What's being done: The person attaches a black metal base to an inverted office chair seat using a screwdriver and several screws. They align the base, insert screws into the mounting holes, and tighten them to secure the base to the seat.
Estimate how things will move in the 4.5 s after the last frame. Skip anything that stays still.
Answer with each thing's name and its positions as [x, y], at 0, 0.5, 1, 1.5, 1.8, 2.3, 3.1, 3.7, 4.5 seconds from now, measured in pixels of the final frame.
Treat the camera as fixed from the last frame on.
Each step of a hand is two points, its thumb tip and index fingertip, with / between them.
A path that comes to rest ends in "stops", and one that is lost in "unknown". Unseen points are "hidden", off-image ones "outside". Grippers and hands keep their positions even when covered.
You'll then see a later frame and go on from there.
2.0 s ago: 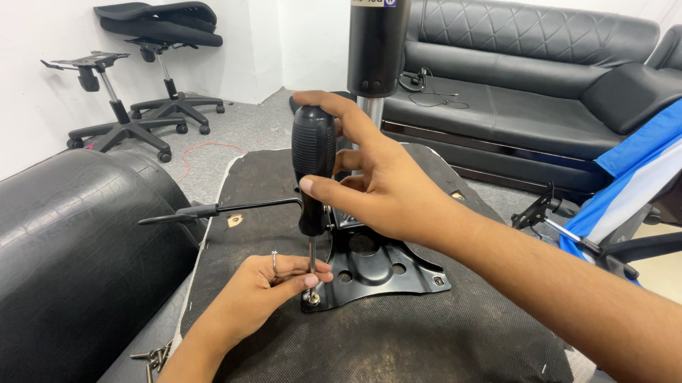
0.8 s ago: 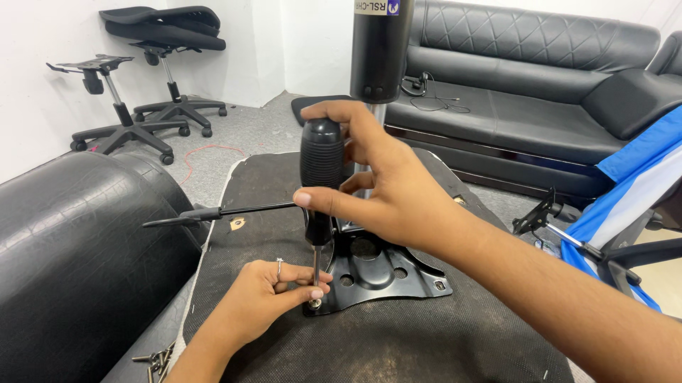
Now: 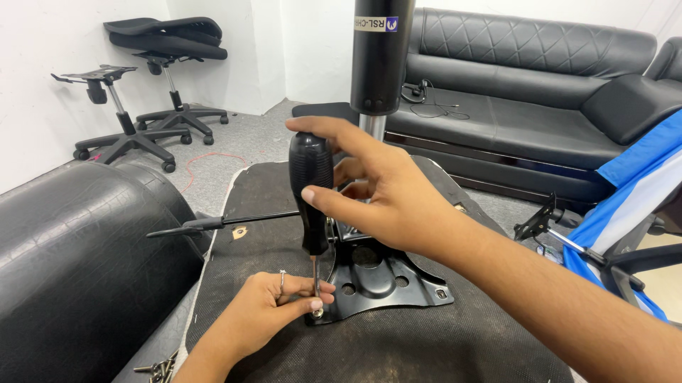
right hand: [307, 204]/[292, 127] [305, 207]/[291, 132] [304, 213]/[284, 120] [304, 213]/[274, 131] [291, 218]/[287, 137] [295, 210]/[287, 130] [297, 211]/[289, 123] [290, 212]/[289, 126] [296, 214]/[282, 124]

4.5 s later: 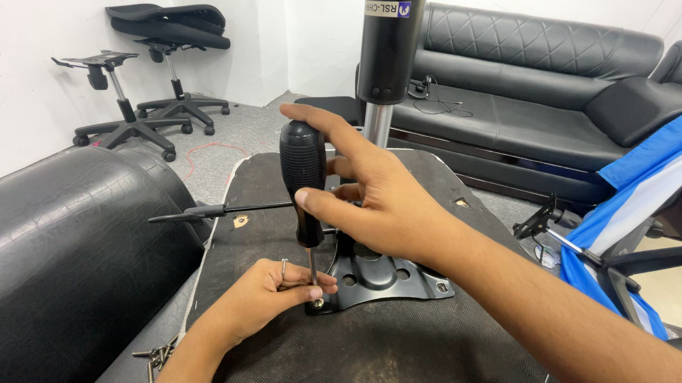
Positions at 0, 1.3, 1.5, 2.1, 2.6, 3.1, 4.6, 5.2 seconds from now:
right hand: [302, 201]/[289, 109] [303, 188]/[307, 103] [312, 189]/[303, 108] [312, 190]/[304, 107] [314, 197]/[308, 109] [314, 207]/[317, 114] [302, 211]/[309, 114] [300, 211]/[309, 113]

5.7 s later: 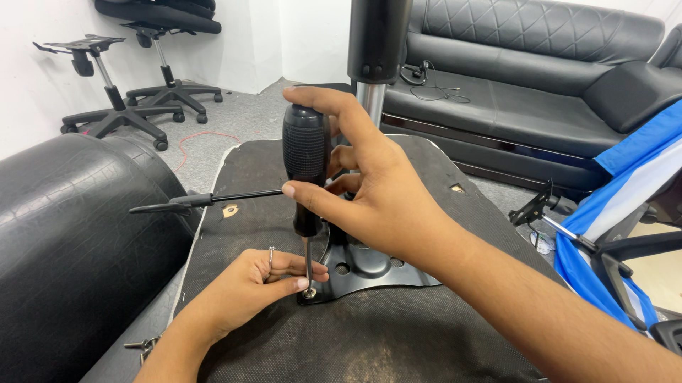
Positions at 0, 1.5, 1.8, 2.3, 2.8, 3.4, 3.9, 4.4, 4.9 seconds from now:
black-handled screwdriver: [307, 198] [317, 199] [325, 195] [416, 190] [483, 198] [524, 232] [491, 260] [485, 264] [484, 266]
silver screw: hidden hidden hidden hidden hidden [406, 247] [426, 244] [436, 271] [425, 264]
left hand: [304, 284]/[322, 272] [305, 284]/[322, 271] [306, 279]/[320, 269] [311, 287]/[321, 272] [357, 285]/[375, 291] [424, 258]/[422, 242] [440, 253]/[439, 248] [436, 274]/[442, 265] [427, 269]/[433, 262]
right hand: [292, 195]/[293, 94] [291, 177]/[324, 101] [299, 166]/[337, 89] [413, 148]/[449, 88] [488, 153]/[519, 95] [507, 174]/[533, 124] [477, 209]/[483, 187] [472, 214]/[478, 193] [469, 214]/[475, 194]

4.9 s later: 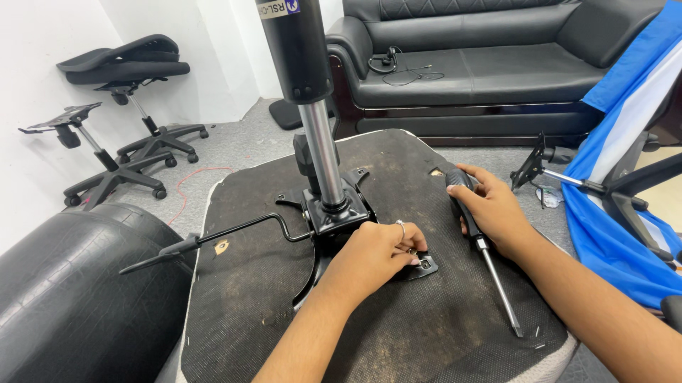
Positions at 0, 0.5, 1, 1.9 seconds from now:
black-handled screwdriver: [478, 237] [477, 238] [476, 238] [512, 258]
silver screw: [413, 253] [424, 262] [425, 266] hidden
left hand: [415, 258]/[420, 250] [422, 260]/[425, 253] [427, 259]/[428, 252] [431, 266]/[429, 258]
right hand: [450, 191]/[454, 168] [451, 192]/[454, 169] [450, 192]/[455, 168] [446, 206]/[446, 187]

